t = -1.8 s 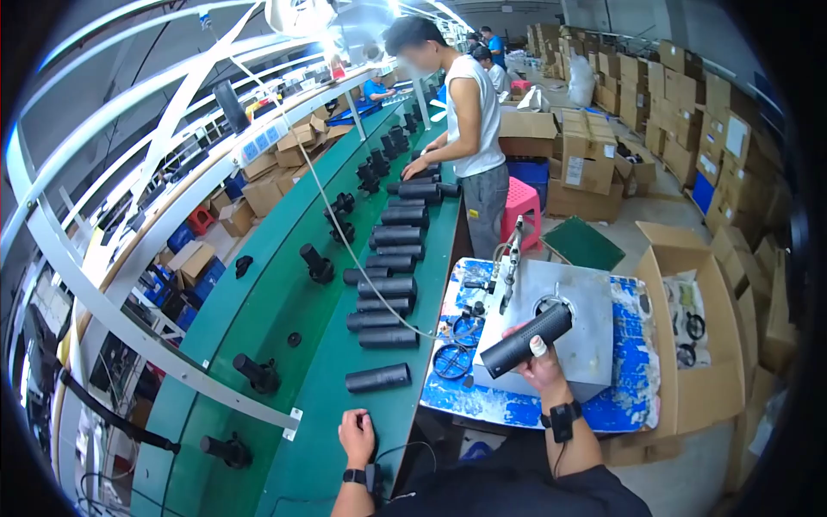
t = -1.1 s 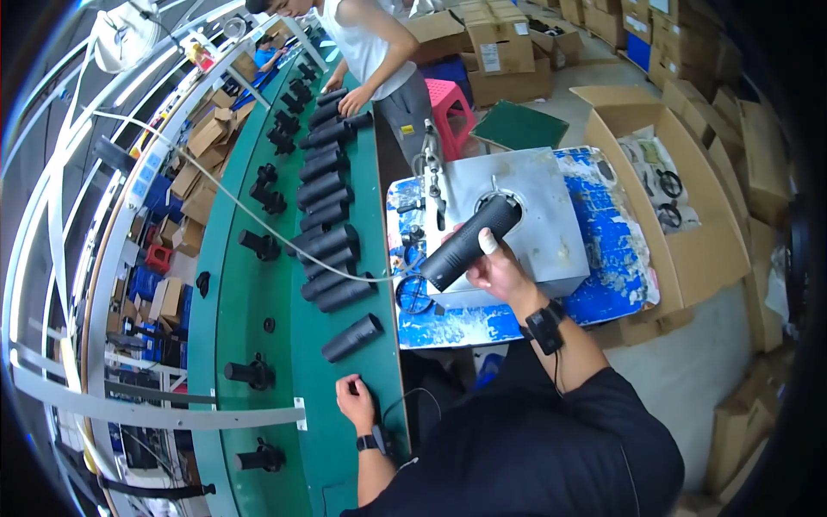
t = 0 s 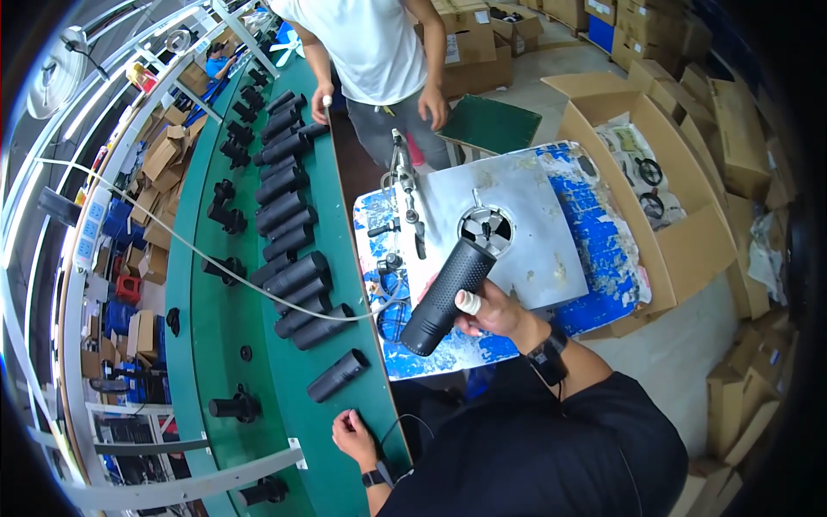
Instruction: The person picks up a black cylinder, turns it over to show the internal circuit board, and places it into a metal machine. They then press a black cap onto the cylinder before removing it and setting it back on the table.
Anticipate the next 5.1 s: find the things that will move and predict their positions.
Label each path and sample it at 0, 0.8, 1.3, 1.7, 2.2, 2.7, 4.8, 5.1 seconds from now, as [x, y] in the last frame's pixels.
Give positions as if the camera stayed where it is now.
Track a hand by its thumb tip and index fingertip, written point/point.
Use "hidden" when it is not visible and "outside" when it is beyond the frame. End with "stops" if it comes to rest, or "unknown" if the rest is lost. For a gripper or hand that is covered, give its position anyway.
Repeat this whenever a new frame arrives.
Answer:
black cylinder with circuit board: [447, 297] [442, 322] [467, 266] [468, 267] [467, 269] [468, 265] [546, 258] [544, 258]
right hand: [454, 295]/[431, 287] [439, 361]/[421, 321] [497, 237]/[449, 254] [497, 235]/[453, 250] [497, 236]/[453, 252] [496, 234]/[452, 249] [584, 235]/[516, 225] [583, 235]/[512, 226]

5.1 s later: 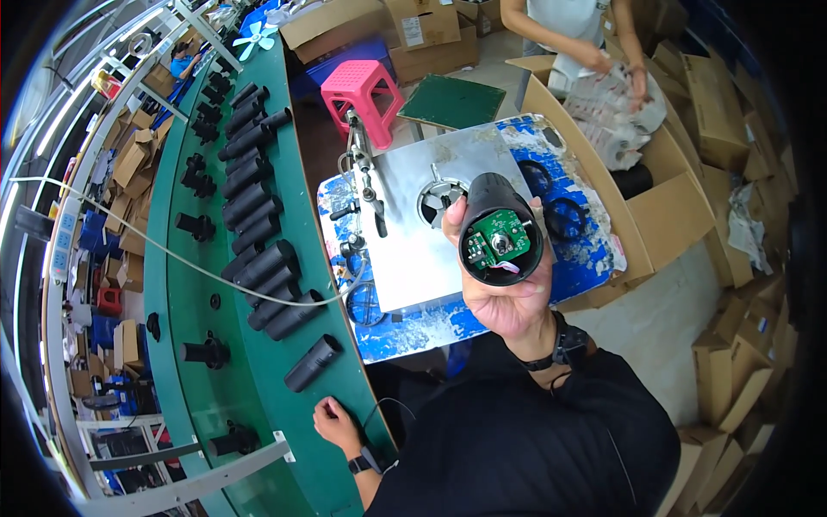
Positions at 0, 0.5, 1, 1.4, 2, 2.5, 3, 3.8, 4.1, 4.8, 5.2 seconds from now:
black cylinder with circuit board: [499, 229] [497, 231] [494, 238] [537, 338] [456, 258] [467, 216] [466, 223] [517, 298] [521, 347] [525, 351] [524, 355]
right hand: [539, 203]/[463, 198] [543, 205]/[462, 201] [553, 215]/[467, 198] [631, 285]/[425, 237] [520, 222]/[422, 215] [520, 195]/[463, 201] [515, 202]/[445, 196] [590, 254]/[449, 211] [615, 290]/[439, 219] [610, 310]/[438, 237] [642, 327]/[413, 237]

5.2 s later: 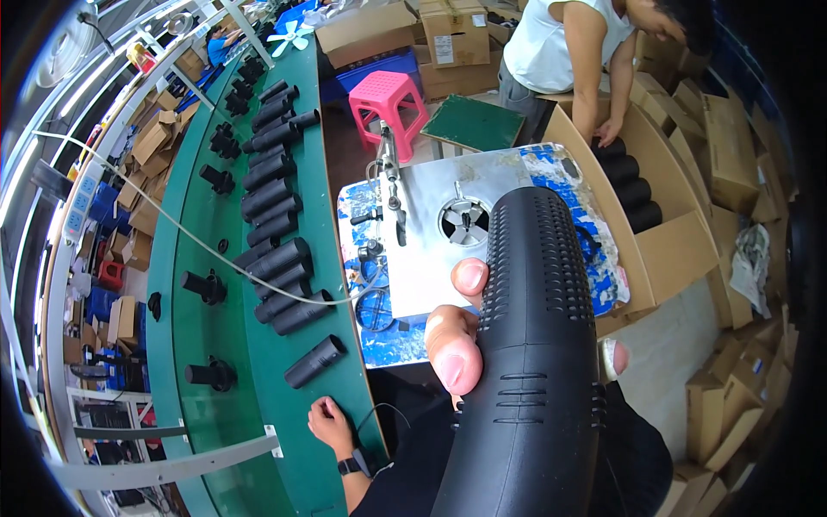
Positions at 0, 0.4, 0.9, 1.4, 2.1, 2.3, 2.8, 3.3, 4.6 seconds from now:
black cylinder with circuit board: [532, 355] [468, 234] [464, 241] [462, 246] [451, 250] [450, 250] [449, 251] [447, 253] [427, 294]
right hand: [636, 340]/[444, 245] [501, 219]/[454, 214] [486, 224]/[454, 227] [480, 233]/[453, 227] [471, 239]/[444, 233] [470, 239]/[443, 235] [465, 242]/[440, 241] [461, 246]/[440, 238] [429, 315]/[412, 273]

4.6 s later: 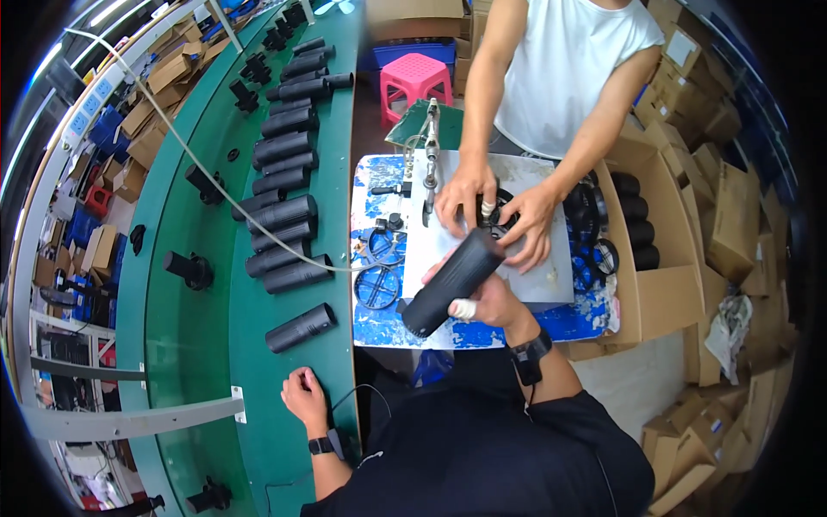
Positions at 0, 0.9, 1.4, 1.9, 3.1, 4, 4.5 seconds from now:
black cylinder with circuit board: [452, 283] [439, 293] [443, 293] [533, 185] [503, 197] [500, 197] [625, 121]
black ring cap: [496, 213] [496, 213] [496, 213] [496, 213] [496, 213] [496, 213] [579, 122]
left hand: [309, 372]/[308, 374] [309, 372]/[308, 373] [310, 372]/[308, 372] [310, 372]/[308, 373] [338, 299]/[338, 296] [387, 187]/[382, 179] [364, 317]/[352, 289]
right hand: [451, 304]/[440, 259] [430, 326]/[422, 288] [433, 322]/[426, 278] [540, 183]/[535, 164] [489, 211]/[514, 172] [492, 211]/[510, 180] [618, 131]/[609, 94]

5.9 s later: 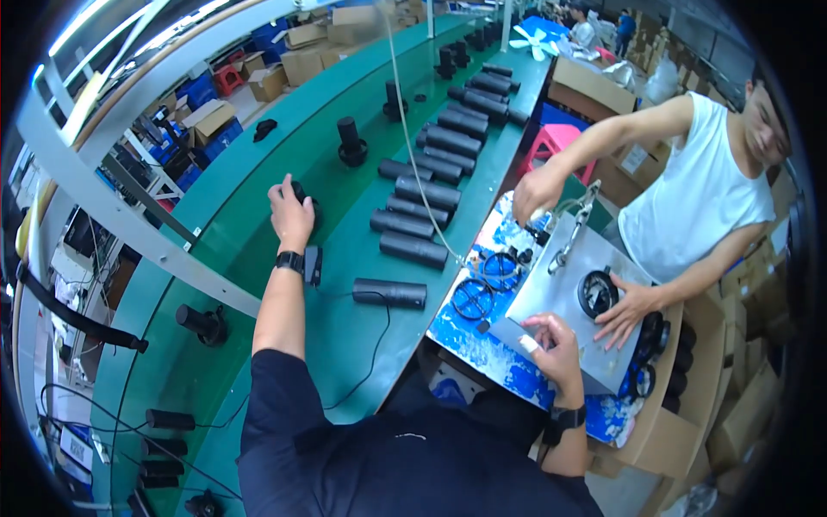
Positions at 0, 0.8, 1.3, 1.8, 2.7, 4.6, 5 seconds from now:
black cylinder with circuit board: [300, 199] [339, 189] stops
black cylinder: [389, 293] [487, 351] [568, 382] [576, 374] [587, 364] [607, 320] [639, 290]
black ring cap: [309, 213] [348, 203] stops
left hand: [315, 200]/[301, 179] [478, 371]/[499, 310] [415, 322]/[406, 336] [417, 322]/[412, 339] [421, 325]/[414, 341] stops
right hand: [524, 341]/[529, 325] [470, 369]/[486, 322] [537, 396]/[563, 364] [544, 399]/[564, 356] [558, 385]/[568, 349] [598, 309]/[613, 305] [634, 279]/[645, 274]

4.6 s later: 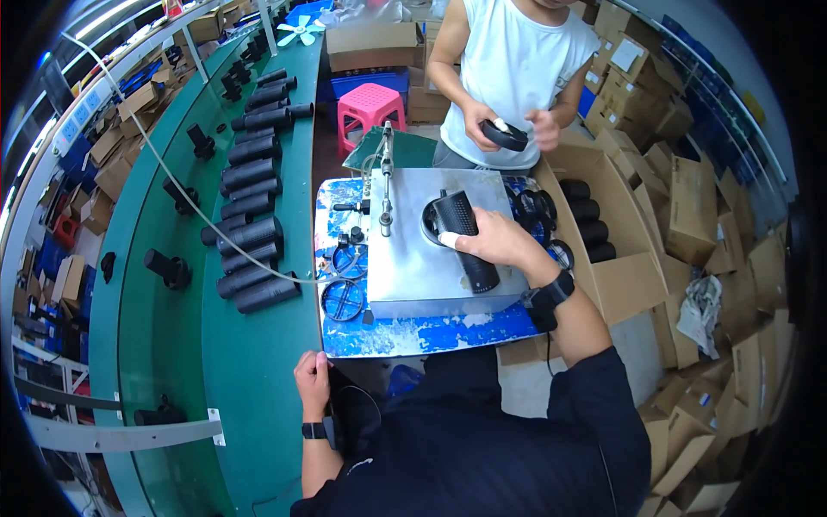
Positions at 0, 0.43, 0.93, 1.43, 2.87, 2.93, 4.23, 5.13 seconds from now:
black cylinder: [467, 240] [480, 193] [451, 205] [444, 205] [273, 335] [226, 327] [160, 308] [160, 308]
black cylinder: [266, 293] [266, 293] [266, 293] [266, 293] [266, 293] [266, 293] [304, 332] [473, 197]
black ring cap: [438, 221] [438, 221] [438, 221] [438, 221] [267, 314] [229, 318] [175, 313] [175, 313]
left hand: [323, 353]/[327, 367] [324, 353]/[327, 366] [321, 352]/[325, 366] [338, 201]/[338, 196] [288, 357]/[243, 347] [238, 339]/[195, 330] [306, 366]/[273, 328] [300, 359]/[297, 353]
right hand: [453, 235]/[471, 219] [471, 186]/[483, 172] [435, 219]/[459, 188] [438, 217]/[460, 190] [366, 326]/[364, 301] [382, 316]/[381, 293] [364, 336]/[360, 306] [466, 203]/[480, 186]

